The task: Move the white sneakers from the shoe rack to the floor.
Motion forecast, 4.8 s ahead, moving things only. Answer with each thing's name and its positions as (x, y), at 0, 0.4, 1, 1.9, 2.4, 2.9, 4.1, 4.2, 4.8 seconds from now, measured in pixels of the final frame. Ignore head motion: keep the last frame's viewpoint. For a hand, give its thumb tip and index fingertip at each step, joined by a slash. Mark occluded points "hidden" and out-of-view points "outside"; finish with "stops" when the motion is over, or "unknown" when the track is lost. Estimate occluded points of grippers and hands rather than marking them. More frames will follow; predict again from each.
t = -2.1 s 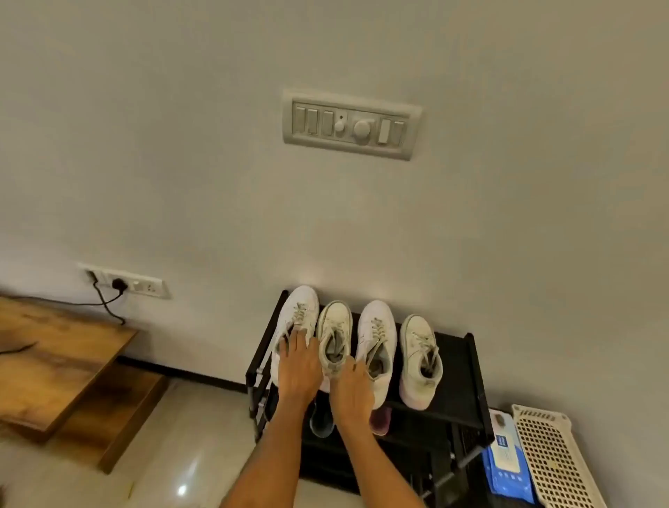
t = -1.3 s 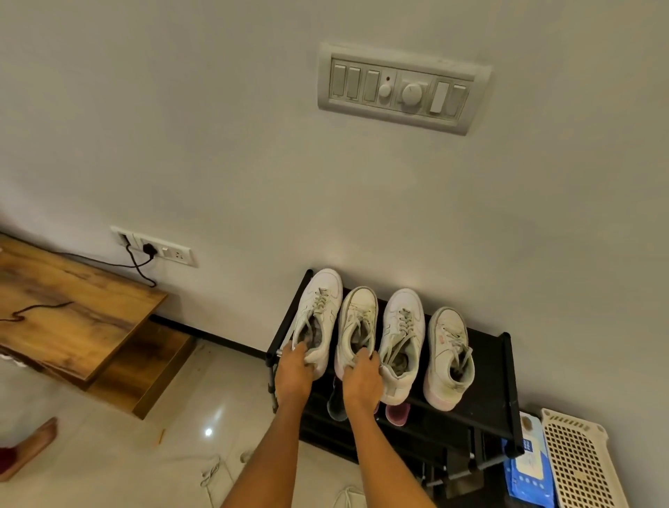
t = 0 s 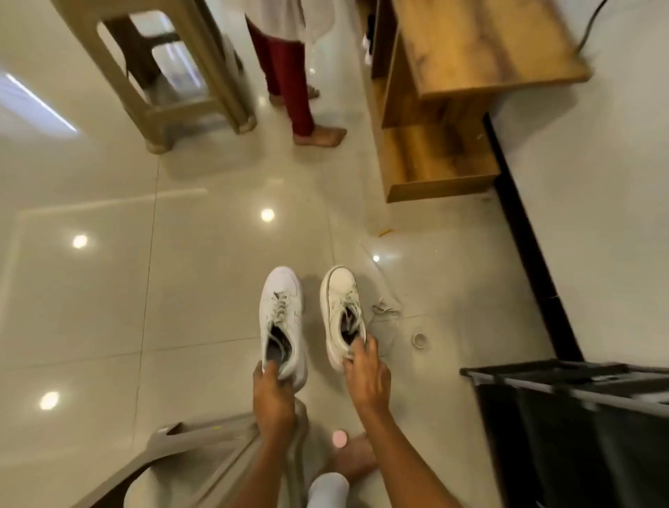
white sneaker: (282, 325) (266, 317) (265, 311) stops
cream sneaker: (342, 314) (306, 297) stops
white sneaker: hidden hidden hidden hidden hidden hidden (666, 213) (486, 252) (51, 332)
cream sneaker: hidden hidden hidden hidden hidden hidden outside outside (191, 278)
left hand: (282, 380)/(281, 368) (269, 361)/(266, 358) (305, 351)/(304, 351) unknown
right hand: (340, 379)/(349, 357) (310, 333)/(311, 321) (350, 368)/(352, 350) unknown

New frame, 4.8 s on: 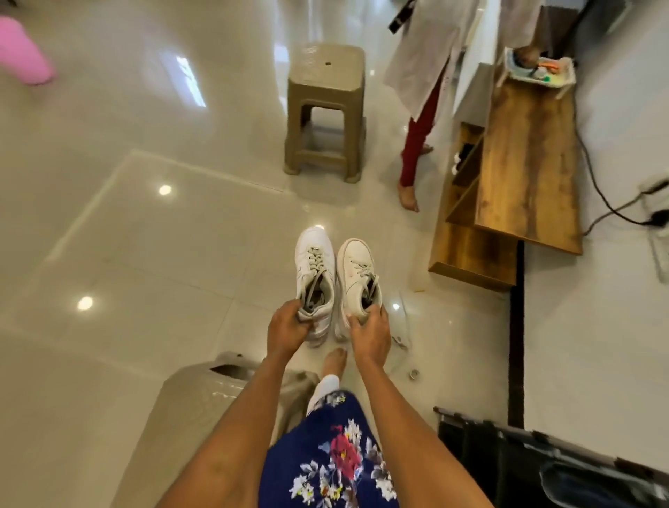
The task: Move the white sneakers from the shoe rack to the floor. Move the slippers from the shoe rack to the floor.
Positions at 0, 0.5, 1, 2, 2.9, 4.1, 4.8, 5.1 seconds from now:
white sneaker: (315, 282) (274, 290) (263, 301) (266, 296) (266, 296) hidden hidden hidden
cream sneaker: (359, 283) (300, 286) (294, 297) (286, 297) (286, 297) hidden hidden hidden
blue slipper insole with pale spots: (598, 487) (598, 487) (598, 487) (598, 487) (598, 487) (598, 487) (598, 487) outside
left hand: (316, 324)/(307, 313) (276, 317)/(271, 310) (251, 329)/(249, 323) (327, 305)/(328, 300) (447, 375)/(451, 378) outside (580, 488)/(589, 463) (572, 483)/(582, 480)
right hand: (352, 316)/(365, 314) (297, 305)/(303, 306) (288, 317)/(291, 316) (337, 314)/(336, 310) (444, 385)/(450, 379) outside outside outside

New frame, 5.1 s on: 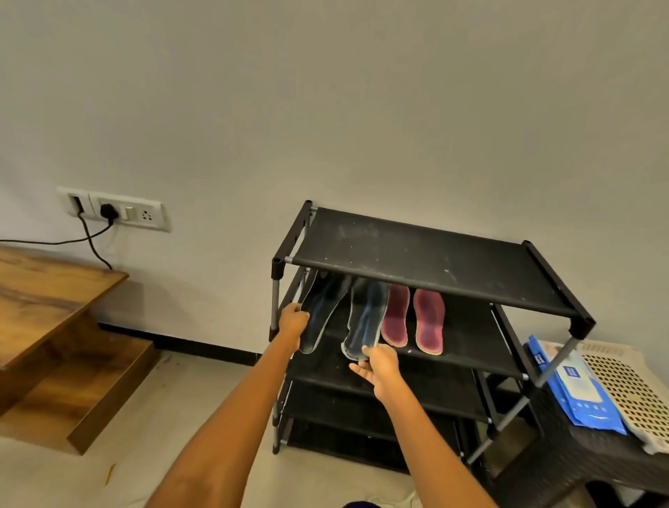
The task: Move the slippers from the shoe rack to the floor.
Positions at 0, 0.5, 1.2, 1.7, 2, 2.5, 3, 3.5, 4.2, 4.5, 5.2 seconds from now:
blue slipper insole with pale spots: (322, 308) (403, 395) outside outside outside stops
blue slipper insole: (365, 316) (458, 437) outside outside outside stops
pink slipper insole: (396, 313) (396, 313) (396, 313) (396, 313) (396, 313) (396, 313) (396, 313) (396, 315) (409, 322) (469, 404) outside
pink slipper insole: (429, 319) (429, 319) (429, 319) (429, 319) (429, 319) (429, 319) (429, 319) (429, 321) (448, 342) (510, 435) outside
left hand: (305, 316)/(304, 311) (374, 427)/(386, 420) outside outside outside outside (439, 388)/(443, 384) (390, 316)/(379, 308) (401, 329)/(391, 312) (451, 411)/(464, 402) outside
right hand: (362, 353)/(360, 350) outside outside outside outside outside (463, 407)/(456, 402) (436, 331)/(444, 317) (453, 355)/(449, 352) (509, 468)/(510, 460) outside

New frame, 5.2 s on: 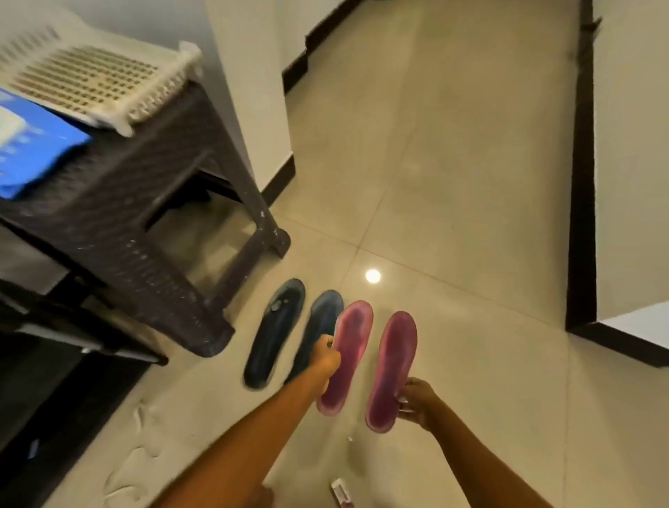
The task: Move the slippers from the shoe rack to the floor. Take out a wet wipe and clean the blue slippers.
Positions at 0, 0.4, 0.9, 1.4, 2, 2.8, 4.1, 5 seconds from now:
pink slipper insole: (346, 355) (354, 356) (352, 369) (352, 369) (352, 369) hidden hidden hidden
blue wet wipe pack: (26, 138) (26, 138) (26, 138) (26, 138) (26, 138) (0, 146) (43, 177) (60, 184)
left hand: (328, 351)/(338, 346) (340, 361)/(346, 352) (332, 328)/(341, 329) (147, 290)/(189, 283) outside outside (17, 215)/outside (28, 176)/outside
right hand: (400, 405)/(392, 391) (398, 399)/(394, 392) (364, 347)/(360, 348) (245, 328)/(226, 314) outside outside outside/(7, 141) outside/(1, 141)

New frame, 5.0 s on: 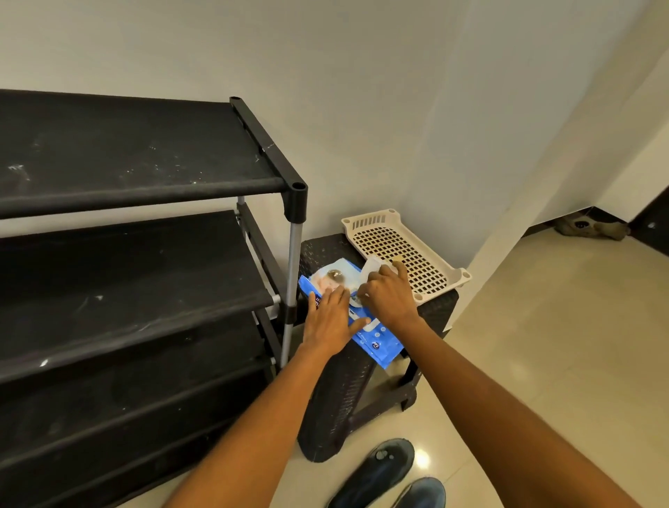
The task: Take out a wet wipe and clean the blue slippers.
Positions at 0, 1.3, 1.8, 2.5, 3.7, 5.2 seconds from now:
pale green wet wipe: hidden (375, 278) (415, 314) (412, 297) (384, 295) outside
left hand: (366, 315)/(347, 285) (366, 305)/(360, 287) (376, 325)/(364, 296) (368, 302)/(354, 279) (359, 314)/(361, 286) (342, 497)/(334, 482)
right hand: (359, 290)/(359, 287) (391, 251)/(388, 258) (397, 269)/(407, 271) (388, 258)/(393, 264) (390, 268)/(378, 276) (369, 500)/(366, 504)

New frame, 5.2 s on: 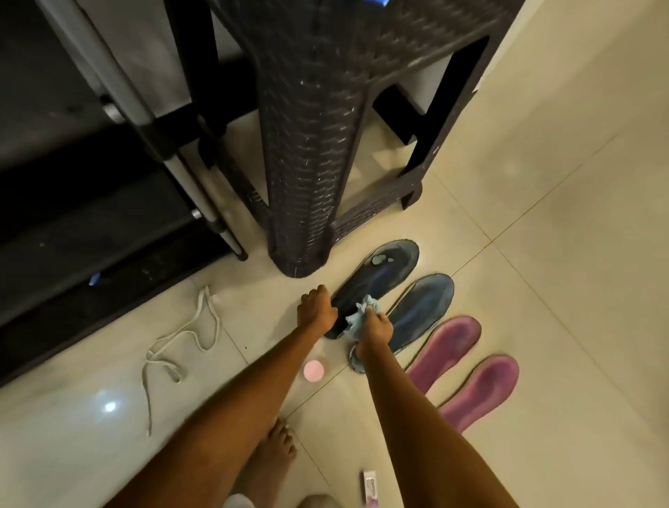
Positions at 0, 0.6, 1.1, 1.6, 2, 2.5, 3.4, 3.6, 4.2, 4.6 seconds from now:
blue slipper insole with pale spots: (371, 285) (416, 263) hidden hidden hidden hidden hidden hidden hidden hidden
pale green wet wipe: (362, 315) (414, 296) hidden hidden hidden hidden hidden hidden hidden hidden
left hand: (333, 307)/(323, 294) (362, 301)/(365, 282) unknown
right hand: (365, 307)/(362, 311) (422, 285)/(412, 284) unknown

